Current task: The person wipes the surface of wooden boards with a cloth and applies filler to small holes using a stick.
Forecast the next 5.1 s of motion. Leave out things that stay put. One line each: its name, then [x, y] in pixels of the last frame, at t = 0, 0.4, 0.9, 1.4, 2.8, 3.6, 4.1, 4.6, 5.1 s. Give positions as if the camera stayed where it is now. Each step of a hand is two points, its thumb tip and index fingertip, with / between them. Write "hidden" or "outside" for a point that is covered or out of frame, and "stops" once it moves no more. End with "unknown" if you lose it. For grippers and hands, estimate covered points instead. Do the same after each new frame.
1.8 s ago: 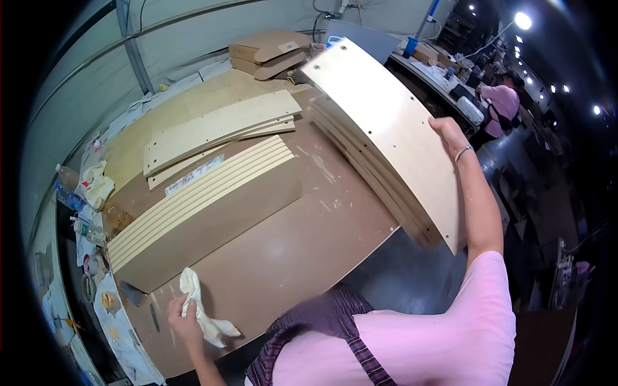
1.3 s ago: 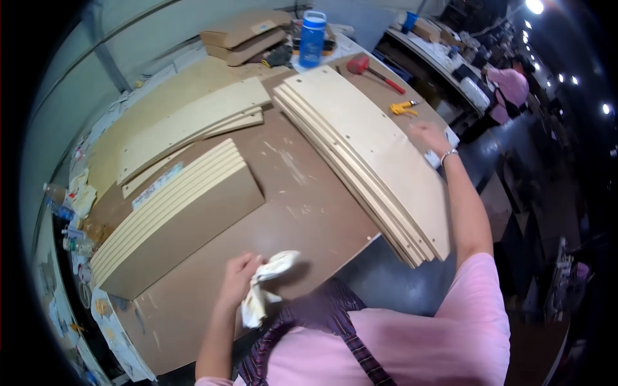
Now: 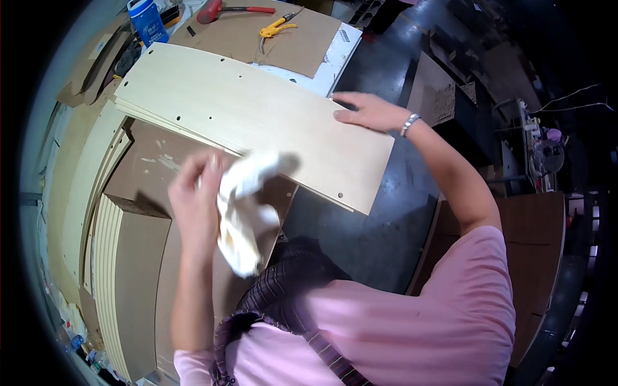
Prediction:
white wiping cloth: [243, 207] [350, 256] [296, 257] [287, 259] [177, 367] [196, 378] [180, 338] [170, 324] [179, 278]
pale wooden board with holes: [259, 116] [256, 118] [229, 97] stops
pale wooden board with holes: [137, 288] [137, 288] [137, 288] [137, 288] [137, 288] [182, 325] [208, 294] [203, 296] [191, 311]
left hand: [220, 158]/[224, 154] [383, 280]/[394, 279] [280, 257]/[297, 248] [269, 257]/[283, 248] [163, 372]/[158, 384] [180, 375]/[175, 373] [187, 323]/[178, 323] [181, 311]/[171, 306] [213, 281]/[202, 260]
right hand: [332, 114]/[334, 102] [334, 114]/[335, 100] [354, 166]/[359, 155] [376, 139]/[371, 137] [165, 224]/[159, 188] [196, 212]/[188, 195] [211, 219]/[208, 213] [191, 212]/[193, 213] [167, 207]/[172, 235]

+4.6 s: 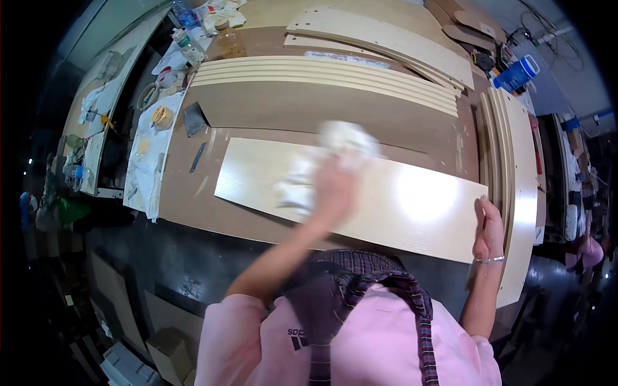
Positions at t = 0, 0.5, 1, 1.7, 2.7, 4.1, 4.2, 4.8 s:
white wiping cloth: [323, 162] [430, 190] [427, 204] [392, 155] [236, 160] [365, 224] [363, 225] [335, 140]
pale wooden board with holes: [357, 198] [367, 193] [374, 196] [385, 207] [356, 211] [349, 188] [352, 188] [377, 199]
left hand: [355, 180]/[352, 165] [445, 226]/[460, 214] [425, 238]/[451, 231] [407, 173]/[421, 152] [256, 156]/[257, 143] [364, 237]/[373, 231] [364, 241]/[376, 238] [359, 162]/[362, 144]
right hand: [481, 196]/[474, 195] [496, 183]/[469, 183] [503, 189]/[474, 186] [465, 215]/[469, 203] [469, 228]/[467, 220] [478, 195]/[475, 190] [479, 193]/[476, 188] [502, 201]/[486, 197]

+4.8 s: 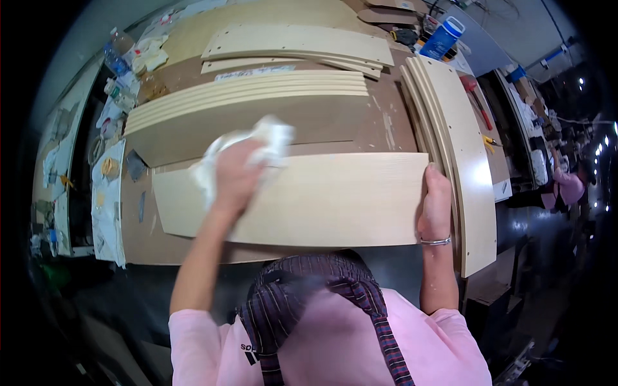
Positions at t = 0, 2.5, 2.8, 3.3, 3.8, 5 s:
white wiping cloth: [243, 154] [230, 188] [365, 192] [352, 210] [226, 276] [204, 248]
pale wooden board with holes: [299, 199] [309, 206] [305, 203] [309, 199] [304, 205] [260, 191]
left hand: [270, 169]/[269, 151] [259, 211]/[247, 187] [380, 231]/[396, 208] [349, 241]/[378, 235] [200, 257]/[210, 253] [180, 224]/[184, 214]
right hand: [433, 165]/[414, 166] [439, 178]/[420, 143] [442, 162]/[415, 142] [434, 167]/[414, 141] [424, 168]/[415, 141] [334, 175]/[349, 191]

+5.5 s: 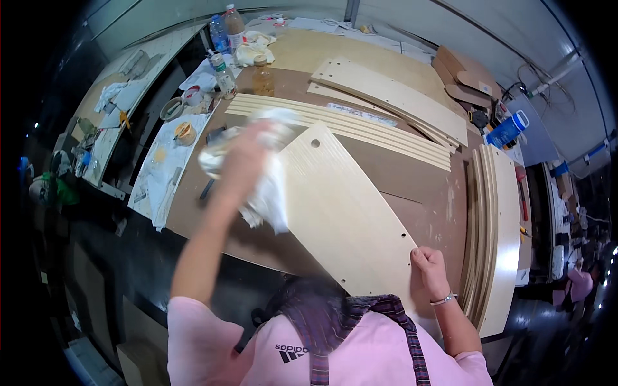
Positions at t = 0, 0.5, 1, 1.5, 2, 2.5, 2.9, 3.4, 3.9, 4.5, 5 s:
white wiping cloth: [259, 172] [318, 161] [358, 217] [250, 176] [252, 178] [282, 212] [285, 217] [272, 206] [244, 168] [239, 189] [373, 240]
pale wooden board with holes: [352, 230] [352, 245] [326, 238] [363, 231] [371, 235] [513, 235] [506, 231] [510, 237] stops
pale wooden board with holes: [372, 166] [372, 166] [372, 166] [372, 166] [372, 166] [372, 166] [372, 166] [372, 166] [372, 166] [349, 169] [375, 201]
left hand: [270, 154]/[271, 138] [348, 201]/[352, 183] [378, 235]/[387, 227] [250, 145]/[249, 147] [249, 156]/[251, 144] [281, 192]/[285, 182] [273, 190]/[286, 187] [260, 175]/[271, 173] [245, 154]/[239, 140] [243, 184]/[241, 171] [364, 259]/[382, 246]
right hand: [414, 250]/[417, 266] [409, 256]/[410, 268] [402, 261]/[407, 271] [428, 265]/[428, 280] [434, 263]/[435, 279] [542, 235]/[532, 242] [530, 230]/[524, 240] [496, 202]/[493, 200] [428, 188]/[432, 186] [470, 241]/[467, 238] [462, 248]/[458, 246]

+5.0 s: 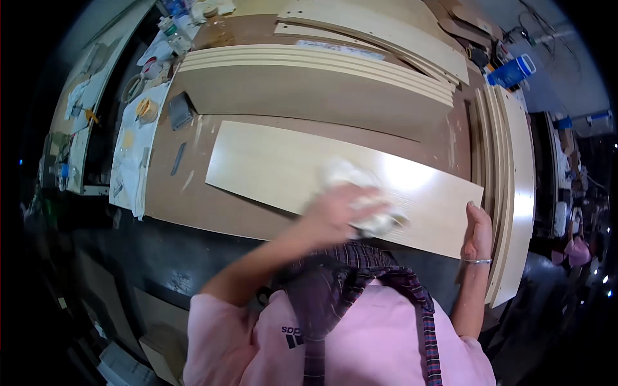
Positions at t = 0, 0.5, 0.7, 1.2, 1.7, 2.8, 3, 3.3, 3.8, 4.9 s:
white wiping cloth: [362, 198] [387, 139] [442, 215] [346, 186] [224, 182] [208, 152] [208, 153] [203, 147] [193, 175] [231, 138]
pale wooden board with holes: [343, 181] [421, 205] [439, 204] [456, 203] [349, 200] [286, 210] [317, 196] [322, 205] [365, 199] [388, 211]
left hand: [354, 221]/[373, 205] [395, 156]/[399, 133] [439, 232]/[452, 222] [341, 209]/[357, 207] [231, 187]/[231, 171] [200, 138]/[197, 125] [197, 132]/[193, 123] [177, 127]/[190, 122] [174, 156]/[182, 157] [249, 153]/[248, 140]
right hand: [468, 201]/[463, 198] [482, 194]/[469, 190] [486, 199]/[466, 193] [486, 197]/[468, 190] [470, 206]/[463, 201] [488, 214]/[477, 203] [491, 217]/[481, 206] [507, 225]/[497, 209] [560, 240]/[539, 228] [540, 226]/[528, 173]

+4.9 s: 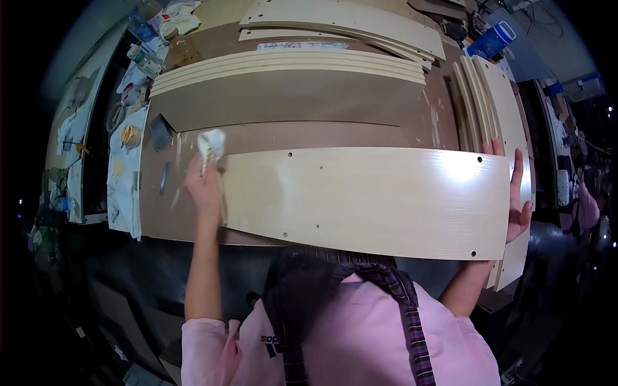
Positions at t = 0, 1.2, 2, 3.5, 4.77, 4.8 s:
white wiping cloth: [210, 147] [424, 196] [284, 254] [242, 225] [226, 172] [226, 172]
pale wooden board with holes: [359, 201] [397, 191] [351, 202] [295, 160] [384, 65] [385, 66]
left hand: [228, 159]/[227, 146] [405, 234]/[438, 226] [276, 216]/[289, 208] [221, 168]/[233, 157] [320, 135]/[329, 129] [320, 135]/[330, 129]
right hand: [536, 202]/[519, 146] [522, 183]/[497, 139] [494, 199]/[489, 170] [378, 153]/[385, 172] [442, 93]/[426, 89] [442, 93]/[426, 89]

